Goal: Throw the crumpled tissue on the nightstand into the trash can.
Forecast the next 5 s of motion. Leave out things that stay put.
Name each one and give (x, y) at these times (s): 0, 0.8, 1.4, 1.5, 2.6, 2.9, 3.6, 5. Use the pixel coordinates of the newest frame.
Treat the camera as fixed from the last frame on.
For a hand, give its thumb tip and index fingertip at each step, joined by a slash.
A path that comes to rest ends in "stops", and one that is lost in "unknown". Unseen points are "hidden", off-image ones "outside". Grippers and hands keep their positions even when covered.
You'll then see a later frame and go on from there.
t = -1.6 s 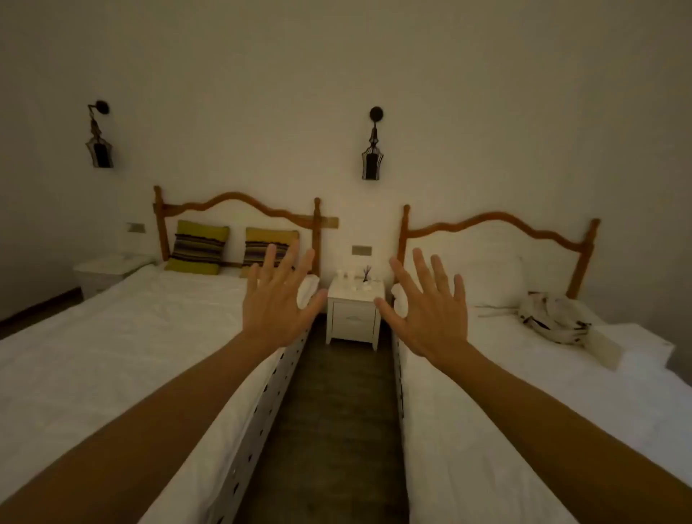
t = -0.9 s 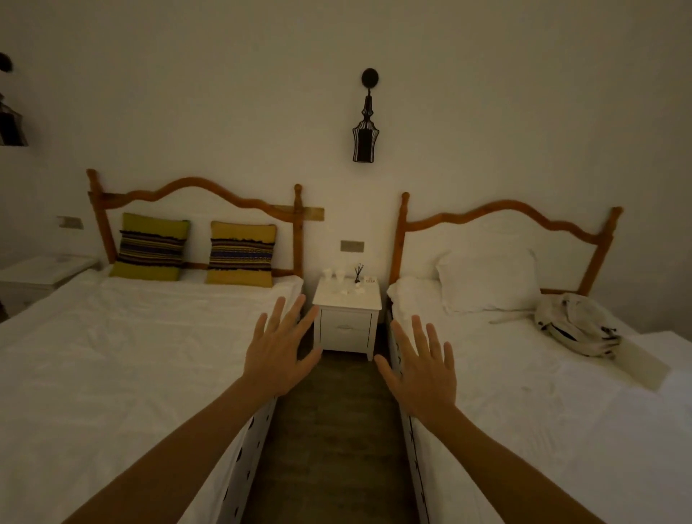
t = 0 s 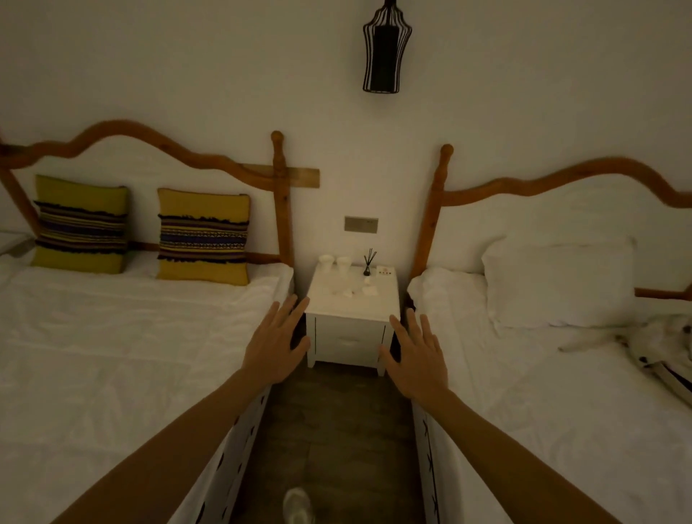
crumpled white tissue: (347, 293) (347, 293) (347, 293) (347, 293) (354, 277) (342, 263) (307, 307) hidden
crumpled white tissue wad: (370, 291) (370, 291) (370, 291) (370, 291) (366, 274) (359, 257) (305, 275) hidden
left hand: (310, 335)/(303, 296) (335, 278)/(332, 268) (355, 284)/(349, 280) (356, 287)/(349, 281) (349, 277)/(351, 273) (341, 267)/(343, 260) (295, 305)/(302, 301) unknown
right hand: (381, 343)/(395, 314) (385, 276)/(387, 271) (378, 285)/(379, 280) (372, 288)/(372, 281) (362, 275)/(365, 274) (356, 259)/(356, 259) (300, 279)/(312, 284) unknown

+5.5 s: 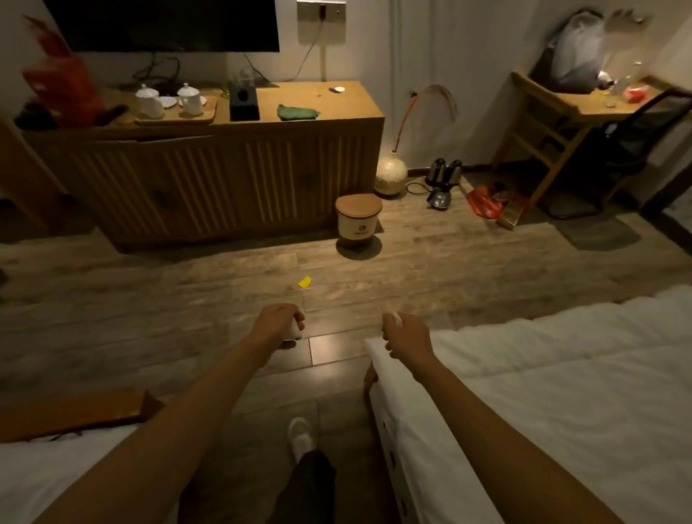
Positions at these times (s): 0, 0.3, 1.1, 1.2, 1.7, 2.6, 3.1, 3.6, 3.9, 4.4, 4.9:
crumpled white tissue: (294, 330) (293, 253) (326, 164) (325, 163) (321, 153) (344, 158) (350, 182) (355, 204) (356, 203) (356, 203) hidden
crumpled white tissue wad: (396, 319) (370, 229) (376, 156) (377, 151) (378, 130) (375, 146) (371, 177) (369, 204) (367, 197) (348, 187) hidden
left hand: (294, 310)/(303, 320) (293, 244)/(299, 243) (334, 162)/(333, 160) (331, 163)/(332, 159) (326, 146)/(328, 150) (347, 151)/(349, 152) (355, 180)/(356, 185) (356, 197)/(354, 197) (345, 195)/(339, 203) (338, 181)/(335, 190) (332, 127)/(328, 132)
right hand: (389, 317)/(385, 336) (364, 230)/(360, 247) (372, 157)/(371, 167) (373, 153)/(372, 163) (374, 133)/(372, 140) (371, 149)/(370, 154) unknown

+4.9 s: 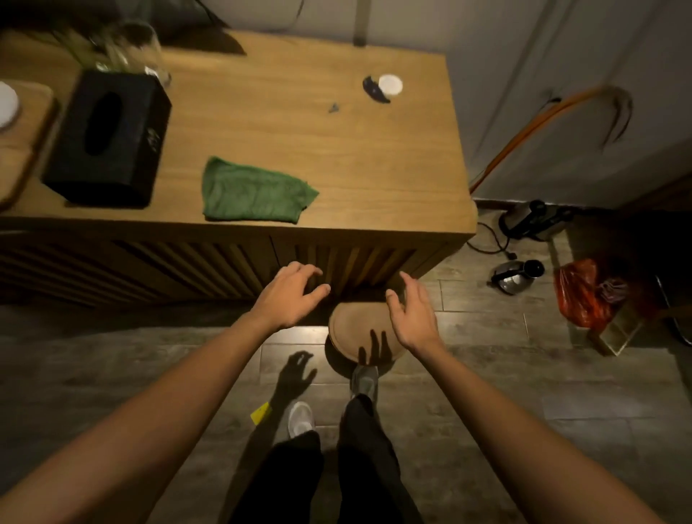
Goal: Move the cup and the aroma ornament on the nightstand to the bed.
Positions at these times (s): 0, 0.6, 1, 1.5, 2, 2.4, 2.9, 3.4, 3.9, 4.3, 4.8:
left hand: (327, 285)/(319, 272) (128, 246)/(97, 177) outside unknown
right hand: (390, 290)/(402, 272) (302, 229)/(299, 180) (144, 287)/(123, 233) outside unknown

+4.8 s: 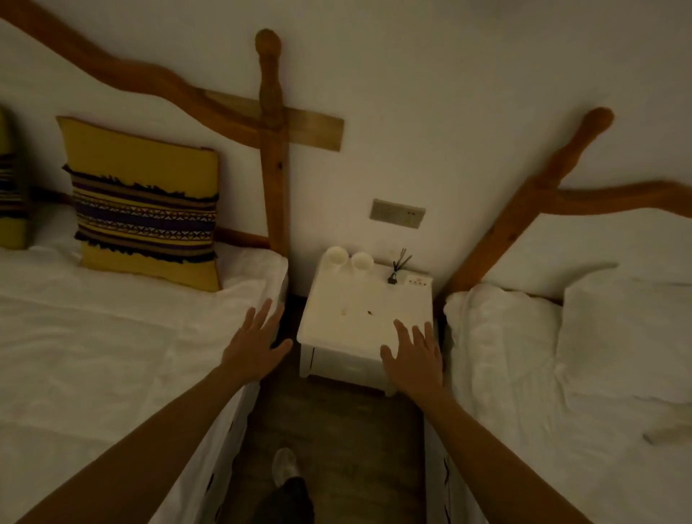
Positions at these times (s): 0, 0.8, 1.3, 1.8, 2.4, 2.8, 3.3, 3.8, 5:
white cup: (336, 258) (336, 258) (337, 258) (319, 266) (206, 304) (140, 372) (143, 376) hidden hidden
white cup: (361, 264) (361, 264) (361, 265) (347, 261) (243, 282) (175, 329) (165, 345) stops
left hand: (289, 337)/(276, 302) (333, 270)/(314, 249) (341, 269)/(334, 241) (326, 275)/(318, 254) (223, 308)/(194, 294) (167, 365)/(125, 369) (169, 369)/(126, 375) (174, 356)/(116, 359) (383, 281)/(362, 265)
right hand: (386, 343)/(401, 319) (361, 268)/(373, 253) (353, 273)/(363, 251) (340, 272)/(344, 247) (243, 299)/(230, 269) (181, 343)/(157, 321) (176, 356)/(147, 339) (189, 340)/(163, 307) (400, 293)/(402, 290)

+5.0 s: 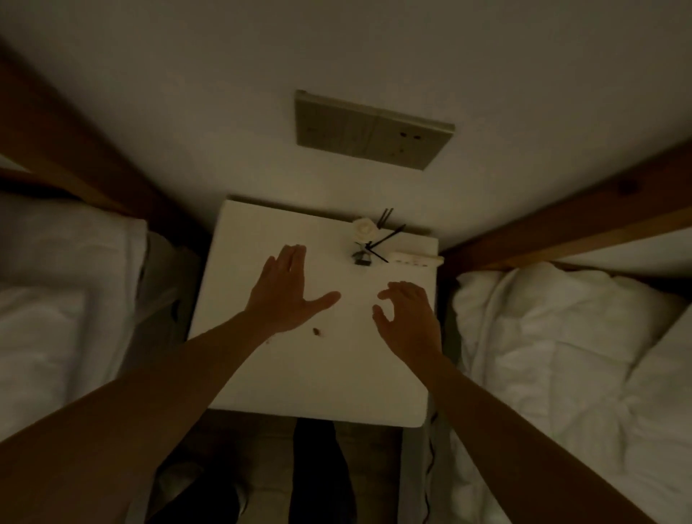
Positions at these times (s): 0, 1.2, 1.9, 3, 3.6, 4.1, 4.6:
reed diffuser with white flower: (363, 248) (322, 262) outside outside outside outside outside
small white sign card: (415, 260) (391, 267) (110, 315) outside outside outside outside
left hand: (338, 293)/(299, 243) (333, 270)/(316, 251) (10, 398)/outside outside outside outside outside
right hand: (376, 308)/(380, 296) (396, 269)/(388, 259) (120, 308)/(112, 294) outside outside outside outside

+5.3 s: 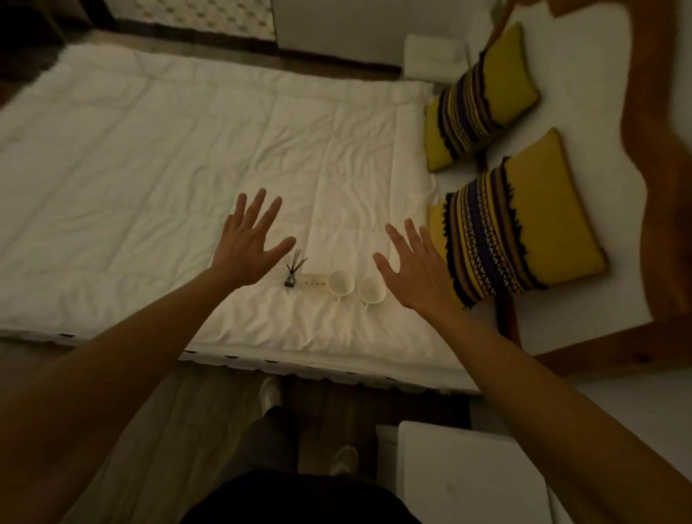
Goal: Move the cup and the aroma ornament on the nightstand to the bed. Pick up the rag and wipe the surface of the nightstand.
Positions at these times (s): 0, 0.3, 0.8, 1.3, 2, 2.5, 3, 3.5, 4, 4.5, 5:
left hand: (292, 240)/(276, 198) (193, 217)/(162, 170) outside outside unknown
right hand: (379, 255)/(393, 225) (295, 218)/(305, 181) outside outside outside outside outside outside outside outside outside

